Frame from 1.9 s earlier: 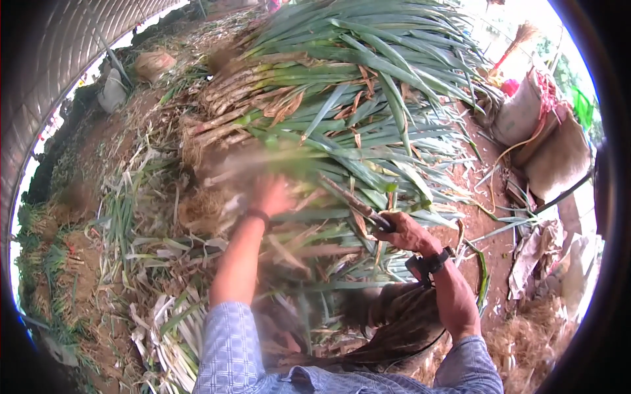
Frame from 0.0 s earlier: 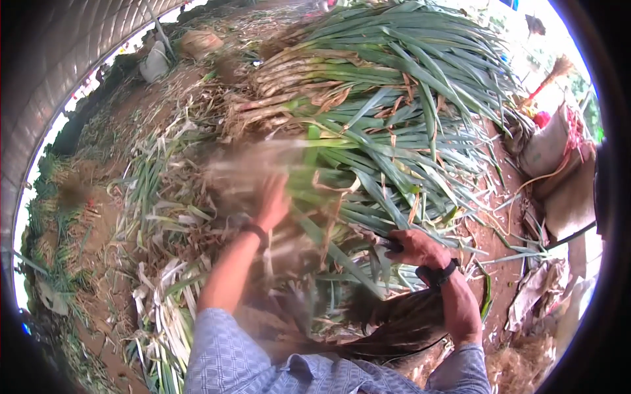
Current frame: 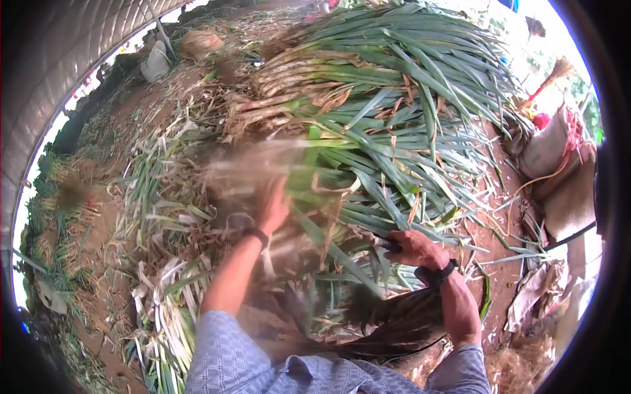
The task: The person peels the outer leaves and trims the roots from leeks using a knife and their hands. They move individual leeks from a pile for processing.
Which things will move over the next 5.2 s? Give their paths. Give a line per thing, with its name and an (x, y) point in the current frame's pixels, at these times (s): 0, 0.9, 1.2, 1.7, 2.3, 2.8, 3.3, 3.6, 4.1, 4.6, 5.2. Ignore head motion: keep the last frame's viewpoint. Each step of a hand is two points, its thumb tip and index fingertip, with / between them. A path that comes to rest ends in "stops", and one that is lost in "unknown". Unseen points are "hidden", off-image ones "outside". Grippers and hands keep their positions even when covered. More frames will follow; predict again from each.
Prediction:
dark-handled metal knife tool: (375, 239) (370, 228) (368, 225) (370, 232) (333, 230) (322, 238) (371, 237) (374, 232) (371, 223) (338, 236) (325, 225)
bunch of leeks: (301, 158) (304, 192) (313, 212) (319, 210) (331, 209) (327, 212) (311, 207) (311, 209) (271, 206) (236, 209) (237, 195)
left hand: (284, 195)/(283, 177) (269, 195)/(267, 193) (288, 214)/(285, 210) (271, 209)/(270, 209) (290, 212)/(297, 209) (272, 218)/(290, 212) (250, 215)/(256, 216) (268, 217)/(267, 217) (212, 198)/(220, 194) (180, 199)/(190, 188) (204, 194)/(215, 184)
right hand: (387, 256)/(389, 243) (383, 251)/(388, 240) (384, 251)/(389, 241) (385, 252)/(388, 242) (347, 241)/(345, 229) (328, 253)/(320, 234) (381, 253)/(383, 242) (391, 245)/(391, 232) (390, 251)/(391, 240) (358, 252)/(355, 241) (344, 245)/(345, 234)

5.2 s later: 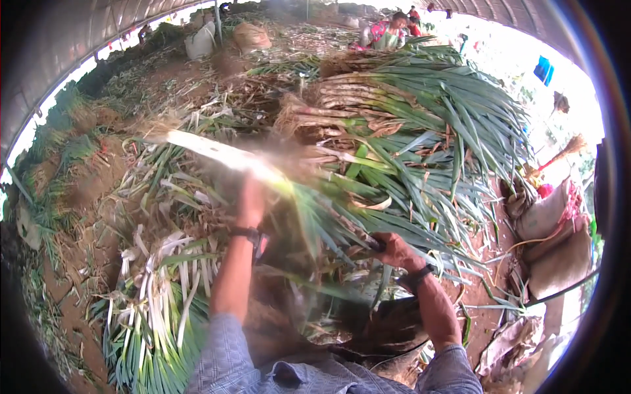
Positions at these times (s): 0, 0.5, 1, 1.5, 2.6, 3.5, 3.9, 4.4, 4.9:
dark-handled metal knife tool: (357, 231) (371, 236) (376, 248) (373, 240) (355, 226) (358, 220) (360, 223) stops
bunch of leeks: (282, 185) (291, 210) (311, 224) (313, 217) (315, 224) (318, 222) (314, 220) (317, 218) (309, 223)
left hand: (253, 174)/(262, 169) (268, 179)/(280, 178) (317, 213)/(315, 206) (300, 196)/(303, 194) (306, 202)/(305, 206) (314, 205)/(311, 205) (306, 196)/(307, 196) (307, 196)/(309, 191) (294, 176)/(304, 183)
right hand: (369, 253)/(371, 244) (385, 259)/(384, 248) (387, 265)/(389, 257) (379, 257)/(379, 247) (362, 244)/(366, 235) (363, 239)/(367, 228) (366, 243)/(368, 233) (366, 242)/(367, 231) (371, 244)/(367, 225)

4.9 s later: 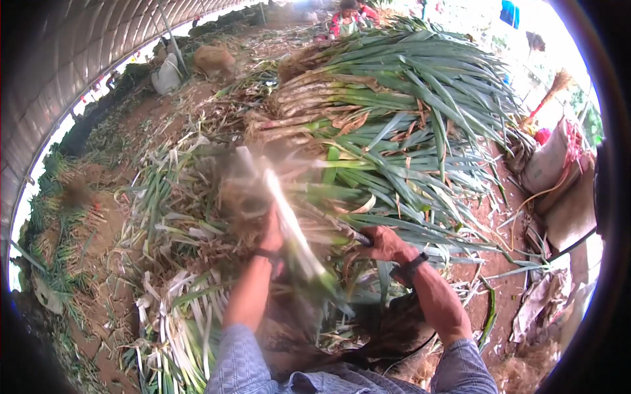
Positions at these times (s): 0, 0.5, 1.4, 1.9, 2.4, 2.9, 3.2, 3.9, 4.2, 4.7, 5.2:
dark-handled metal knife tool: (348, 230) (344, 228) (347, 245) (354, 246) (349, 229) (373, 242) (378, 242) (376, 240) (373, 234) (382, 236) (376, 248)
bunch of leeks: (298, 239) (290, 243) (288, 238) (226, 210) (181, 181) stops
bunch of leeks: hidden hidden hidden (309, 239) (309, 239) (309, 239) (309, 239) (332, 230) (331, 232) (332, 224) (332, 229)
left hand: (269, 198)/(282, 200) (270, 199)/(276, 219) (250, 198)/(256, 195) (172, 123)/(190, 128) (319, 244)/(329, 228) outside/(451, 350) (440, 368)/(456, 341) (326, 239)/(326, 237) (320, 237)/(322, 236) (319, 229)/(320, 227) (322, 239)/(326, 235)
right hand: (359, 252)/(352, 232) (358, 247)/(356, 234) (356, 259)/(352, 244) (358, 261)/(359, 251) (365, 255)/(365, 244) (385, 260)/(386, 248) (393, 260)/(396, 250) (390, 253)/(392, 243) (382, 249)/(386, 239) (397, 252)/(398, 244) (393, 261)/(397, 251)

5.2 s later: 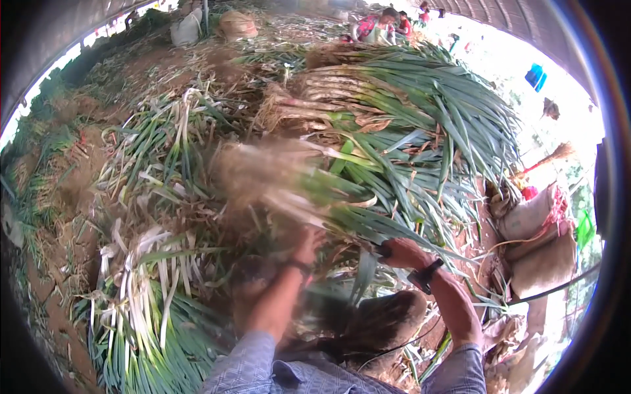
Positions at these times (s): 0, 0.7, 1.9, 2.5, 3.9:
dark-handled metal knife tool: (367, 245) (323, 226) (376, 252) (358, 266) (334, 245)
bunch of leeks: (323, 219) (314, 211) (308, 227) (283, 228) (280, 224)
left hand: (312, 225)/(316, 223) (323, 228)/(320, 229) (257, 204)/(273, 192) (256, 170)/(265, 177) (265, 172)/(271, 173)
right hand: (380, 261)/(385, 253) (330, 240)/(339, 233) (384, 272)/(384, 264) (371, 284)/(373, 274) (348, 256)/(351, 247)

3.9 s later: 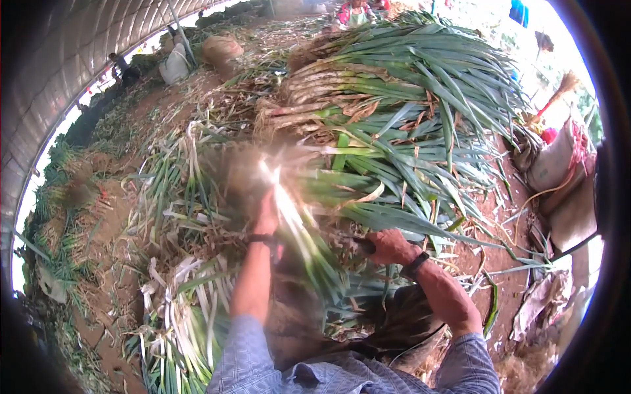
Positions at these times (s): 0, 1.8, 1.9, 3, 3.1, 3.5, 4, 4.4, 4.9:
bunch of leeks: (300, 230) (300, 238) (299, 236) (291, 216) (292, 217) (289, 215) (288, 218) (289, 217) (294, 218)
left hand: (270, 186)/(277, 185) (299, 227)/(294, 227) (297, 223)/(292, 224) (260, 181)/(277, 183) (259, 179)/(277, 180) (264, 177)/(279, 180) (260, 177)/(277, 180) (263, 179)/(275, 179) (293, 184)/(289, 185)
right hand: (364, 250)/(366, 240) (369, 263)/(370, 255) (367, 260)/(367, 251) (358, 253)/(357, 238) (358, 253)/(358, 238) (360, 259)/(358, 245) (353, 254)/(350, 244) (364, 251)/(361, 235) (358, 248)/(357, 235)

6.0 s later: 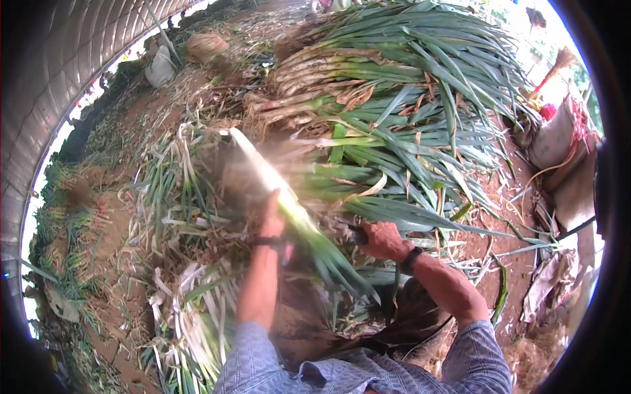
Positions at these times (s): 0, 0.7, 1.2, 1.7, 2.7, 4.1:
dark-handled metal knife tool: (344, 230) (342, 200) (346, 221) (343, 222) (341, 216) (354, 238)
bunch of leeks: (295, 214) (308, 211) (309, 211) (302, 214) (292, 224) (295, 236)
left hand: (278, 188)/(279, 187) (297, 188)/(299, 187) (282, 188)/(286, 187) (277, 182)/(288, 184) (260, 175)/(270, 178) (265, 182)/(270, 174)
right hand: (357, 241)/(352, 225) (348, 217)/(354, 205) (356, 231)/(359, 219) (355, 235)/(358, 219) (355, 232)/(353, 215) (375, 244)/(378, 234)

